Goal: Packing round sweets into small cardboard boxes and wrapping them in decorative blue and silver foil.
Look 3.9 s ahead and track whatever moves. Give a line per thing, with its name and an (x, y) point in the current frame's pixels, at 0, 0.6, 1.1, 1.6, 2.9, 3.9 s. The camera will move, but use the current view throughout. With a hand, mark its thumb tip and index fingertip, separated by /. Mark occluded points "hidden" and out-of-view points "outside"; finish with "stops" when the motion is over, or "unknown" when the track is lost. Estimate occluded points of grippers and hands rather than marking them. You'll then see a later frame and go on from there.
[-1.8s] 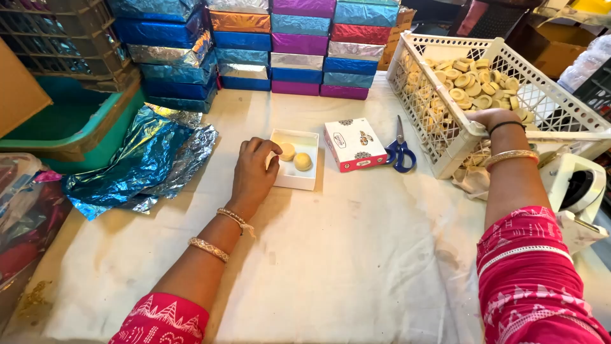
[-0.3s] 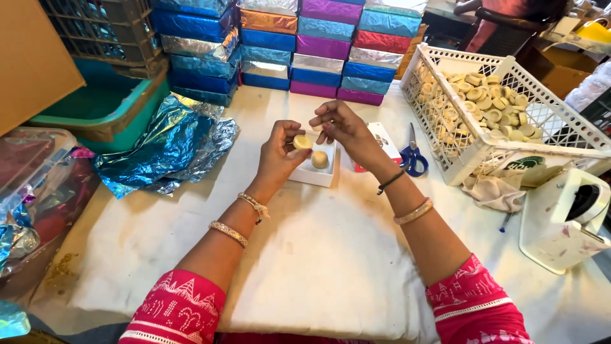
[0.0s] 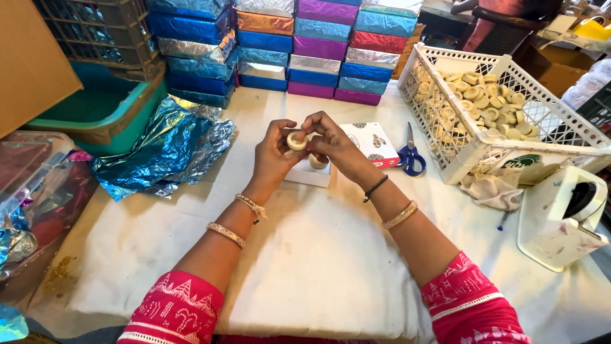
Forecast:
round pale sweet: (297, 143) (297, 146) (304, 150) (305, 161) stops
round pale sweet: (298, 138) (303, 141) (308, 146) stops
white and pink printed box lid: (370, 145) (370, 145) (370, 145) (370, 145) (377, 149) (355, 132)
left hand: (309, 150)/(295, 124) (305, 150)/(296, 138) (304, 161)/(301, 142) (312, 166)/(303, 155) (316, 171)/(299, 162) (300, 129)/(292, 138)
right hand: (309, 141)/(306, 128) (297, 149)/(304, 138) (299, 157)/(311, 142) (317, 145)/(331, 137) (343, 145)/(352, 138) (349, 129)/(353, 121)

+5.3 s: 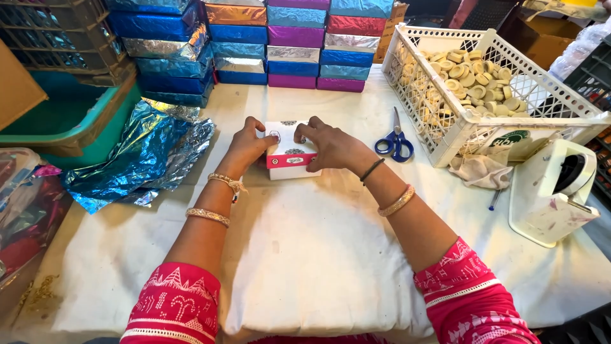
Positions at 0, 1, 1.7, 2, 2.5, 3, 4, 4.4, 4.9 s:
white cardboard box base: (293, 162) (290, 159) (294, 156) (297, 149) hidden hidden hidden hidden hidden
blue and silver foil sheet: (129, 155) (129, 155) (129, 155) (129, 155) (129, 155) (116, 161) (167, 136) (244, 131) (297, 137)
blue and silver foil sheet: (189, 150) (189, 150) (189, 150) (189, 150) (189, 150) (189, 150) (175, 145) (170, 143) (203, 125)
left hand: (278, 139)/(262, 131) (274, 178)/(282, 145) (281, 175)/(283, 141) (284, 170)/(283, 139) (213, 146)/(188, 112) (158, 122)/(154, 124) (245, 111)/(242, 99) (310, 159)/(317, 147) (265, 109)/(250, 90)
right hand: (310, 172)/(299, 141) (307, 175)/(302, 144) (304, 144)/(316, 129) (308, 135)/(318, 122) (320, 130)/(330, 123) (320, 130)/(330, 128) (322, 131)/(332, 125) (321, 112)/(316, 112) (328, 130)/(326, 102)

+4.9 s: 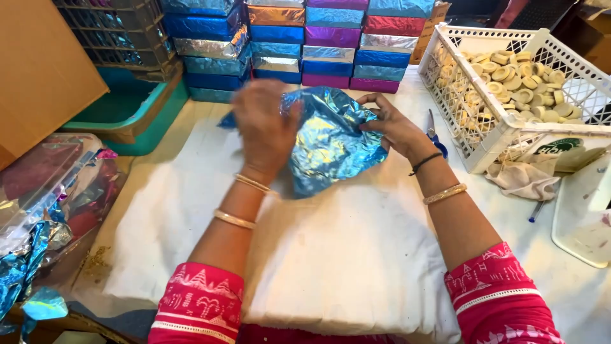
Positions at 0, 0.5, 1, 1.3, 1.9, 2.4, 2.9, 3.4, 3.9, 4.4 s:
blue and silver foil sheet: (329, 136) (351, 143) (363, 148) (373, 144) (378, 117) (398, 162) (425, 168) (464, 172) stops
blue and silver foil sheet: (243, 119) (293, 132) (302, 129) (300, 122) (285, 124) (302, 136) (281, 135) (285, 134) (303, 121) (323, 125)
left hand: (300, 107)/(287, 89) (288, 162)/(279, 113) (268, 129)/(277, 116) (256, 121)/(261, 112) (244, 121)/(250, 117) (243, 115)/(249, 111) (214, 119)/(217, 113) (236, 114)/(244, 106) (234, 106)/(257, 92) (275, 119)/(261, 90)
right hand: (360, 130)/(359, 103) (377, 123)/(372, 108) (383, 118)/(383, 110) (393, 121)/(394, 110) (409, 113)/(413, 93) (353, 115)/(354, 92) (337, 149)/(339, 123) (316, 149)/(304, 124) (345, 95)/(348, 88) (352, 98)/(357, 93)

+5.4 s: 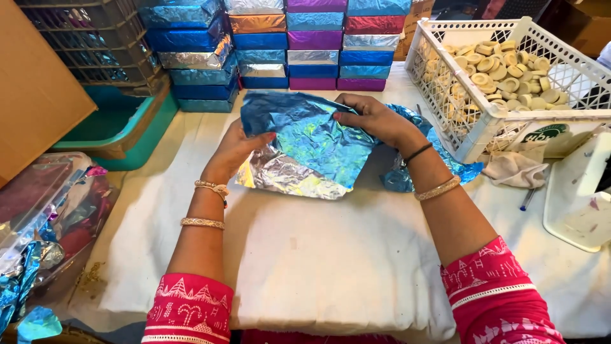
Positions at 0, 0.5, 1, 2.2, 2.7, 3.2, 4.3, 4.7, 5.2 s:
blue and silver foil sheet: (428, 153) (428, 153) (428, 153) (428, 153) (380, 165) (380, 170) (392, 178) (387, 180) (369, 178)
blue and silver foil sheet: (304, 143) (286, 122) (285, 138) (275, 139) (195, 151) (191, 153) stops
left hand: (272, 135)/(271, 121) (251, 118)/(247, 109) (241, 129)/(248, 132) (261, 131)/(258, 129) (176, 150)/(165, 137) (234, 148)/(223, 135) (311, 156)/(307, 143) (297, 132)/(294, 126) (234, 150)/(213, 139)
right hand: (333, 122)/(332, 120) (329, 125)/(332, 96) (352, 110)/(349, 107) (334, 103)/(332, 88) (364, 153)/(364, 125) (369, 163)/(364, 145) (343, 176)/(339, 157) (325, 189)/(337, 168) (314, 196)/(304, 185)

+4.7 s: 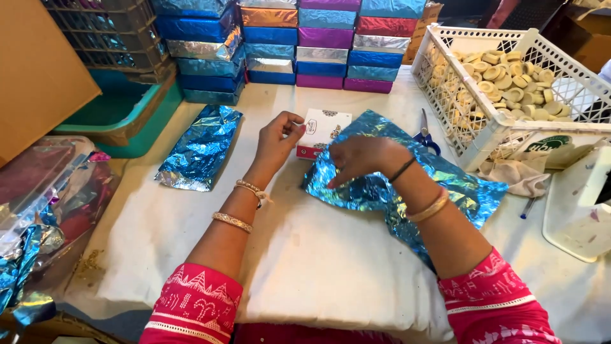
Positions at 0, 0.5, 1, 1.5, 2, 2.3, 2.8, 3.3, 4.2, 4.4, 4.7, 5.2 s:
white and pink printed box lid: (324, 134) (324, 134) (324, 134) (324, 134) (324, 134) (324, 134) (324, 134) (324, 134) (331, 132) (332, 132) (333, 132) (378, 52)
blue and silver foil sheet: (401, 182) (382, 178) (331, 129) (402, 123) (303, 160) (337, 199) (307, 265) (295, 254) (302, 143) (300, 139) (300, 153) (299, 163)
blue and silver foil sheet: (200, 147) (198, 148) (199, 151) (199, 151) (199, 151) (199, 151) (235, 156) (222, 159) (199, 163) stops
left hand: (304, 129)/(302, 124) (239, 144)/(217, 132) (255, 118)/(264, 109) (214, 90)/(241, 85) (289, 125)/(317, 117) (289, 114)/(304, 108) (258, 155)/(244, 136) (231, 143)/(212, 130) (268, 142)/(264, 125) (270, 142)/(272, 127) (275, 150)/(276, 121) (273, 155)/(287, 137)
right hand: (330, 188)/(342, 168) (319, 194)/(308, 182) (415, 82)/(383, 51) (452, 47)/(452, 27) (321, 104)/(303, 83) (353, 102)/(356, 93) (329, 179)/(289, 165) (284, 200)/(256, 162) (363, 125)/(363, 119) (349, 128)/(351, 121) (337, 139)/(350, 112) (404, 62)/(398, 44)

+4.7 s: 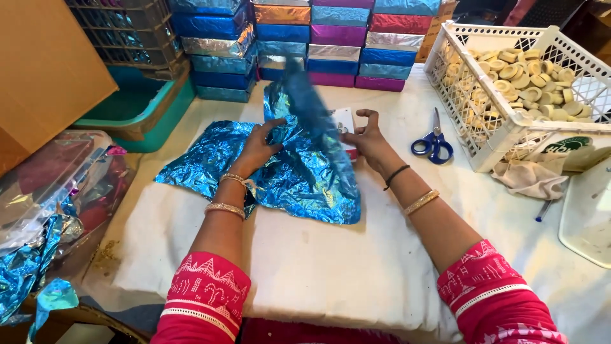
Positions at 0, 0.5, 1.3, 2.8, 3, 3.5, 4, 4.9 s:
white cardboard box base: hidden (385, 59) (337, 109) (319, 134) stops
white and pink printed box lid: (341, 132) (389, 51) (332, 107) (308, 150) (308, 150) (308, 148) (308, 149) (294, 157)
blue and silver foil sheet: (307, 153) (307, 163) (319, 159) (324, 151) (320, 152) (318, 148) (319, 152) (326, 164)
left hand: (283, 149)/(284, 120) (281, 154)/(295, 136) (283, 154)/(290, 124) (282, 137)/(276, 124) (279, 139)/(272, 120) (270, 134)/(269, 116) (269, 131)/(264, 125) (274, 132)/(270, 118)
right hand: (345, 138)/(360, 112) (416, 62)/(410, 43) (336, 118)/(363, 90) (316, 160)/(312, 138) (315, 161)/(310, 138) (317, 156)/(312, 136) (316, 159)/(312, 136) (280, 186)/(275, 184)

